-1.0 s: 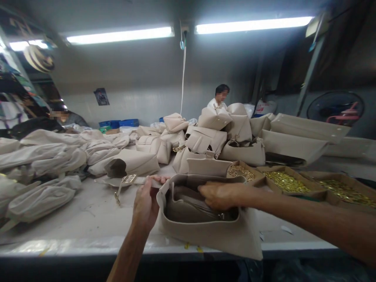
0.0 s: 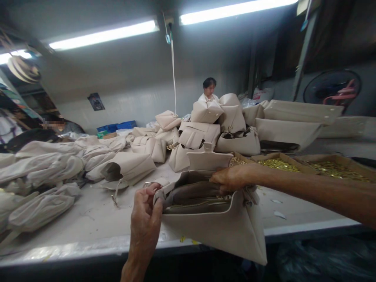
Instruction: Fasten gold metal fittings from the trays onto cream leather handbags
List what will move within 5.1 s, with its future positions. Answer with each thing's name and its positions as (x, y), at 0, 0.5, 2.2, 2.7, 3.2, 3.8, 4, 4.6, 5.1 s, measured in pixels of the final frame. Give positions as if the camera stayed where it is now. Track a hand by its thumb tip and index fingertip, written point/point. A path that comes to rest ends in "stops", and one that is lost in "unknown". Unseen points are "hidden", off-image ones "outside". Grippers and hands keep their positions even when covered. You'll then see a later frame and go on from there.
cream leather handbag with buckle strap: (211, 214) (219, 215) hidden hidden hidden (183, 212) (183, 212) (187, 210) (191, 217)
cream zippered inner pouch: (198, 200) (202, 197) hidden hidden hidden (172, 214) (171, 215) (176, 212) (168, 223)
small gold metal fitting: hidden hidden hidden hidden (246, 170) (155, 186) (155, 185) hidden hidden
left hand: (161, 195)/(154, 191) (164, 200)/(165, 199) unknown

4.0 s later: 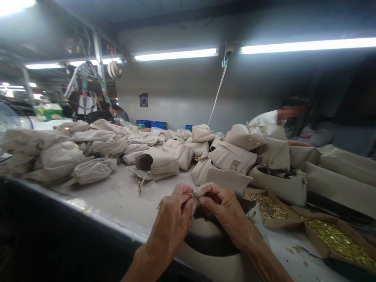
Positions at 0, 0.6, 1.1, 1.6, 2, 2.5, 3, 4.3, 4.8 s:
cream leather handbag with buckle strap: (217, 237) (219, 236) (221, 246) (226, 252) (225, 249) (222, 249) (223, 249) (211, 237) (215, 237)
cream zippered inner pouch: (204, 233) (207, 232) (196, 239) (193, 239) (192, 235) (198, 232) (193, 221) hidden hidden
left hand: (191, 197)/(194, 195) (190, 198)/(194, 196) (174, 211)/(182, 211) (176, 213)/(184, 208) (179, 206)/(188, 202) (181, 207)/(191, 201) (183, 195)/(187, 193) (184, 194)/(190, 195) (184, 198)/(189, 197)
right hand: (198, 198)/(198, 199) (196, 195)/(197, 198) (193, 208)/(194, 213) (188, 213)/(181, 215) (191, 220)/(191, 222) (197, 213)/(199, 216) (192, 212)/(192, 215) (186, 202)/(188, 208) (187, 200)/(192, 207)

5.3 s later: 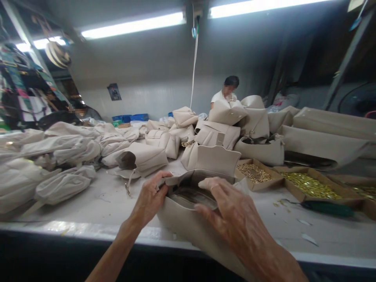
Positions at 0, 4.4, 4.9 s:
right hand: (197, 203)/(197, 190) (250, 175)/(253, 175) (248, 176)/(249, 173)

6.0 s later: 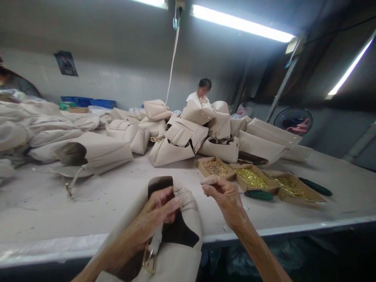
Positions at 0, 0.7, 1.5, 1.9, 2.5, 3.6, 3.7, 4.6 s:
cream leather handbag with buckle strap: (162, 239) (159, 241) (159, 235) (157, 233) (159, 236) (160, 232) stops
small gold metal fitting: (201, 184) (182, 193) (180, 188) (179, 186) hidden hidden hidden hidden
left hand: (185, 198)/(188, 198) (182, 194)/(184, 195) (177, 188)/(180, 191) (177, 188)/(180, 190) (175, 187)/(176, 191) (176, 187)/(176, 191) (176, 186)/(174, 191) (174, 184)/(172, 189)
right hand: (203, 186)/(203, 188) (183, 192)/(186, 198) (174, 183)/(182, 189) (182, 184)/(181, 181) (174, 184)/(178, 189) (175, 185)/(179, 188) (174, 183)/(179, 187) (174, 180)/(174, 182)

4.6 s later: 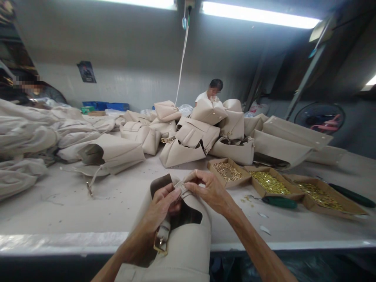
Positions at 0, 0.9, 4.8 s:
cream leather handbag with buckle strap: (172, 237) (171, 236) (198, 209)
left hand: (186, 189)/(183, 192) (175, 177)/(179, 193) (143, 221)/(162, 204)
right hand: (185, 183)/(185, 186) (184, 178)/(189, 185) (191, 203)/(194, 203)

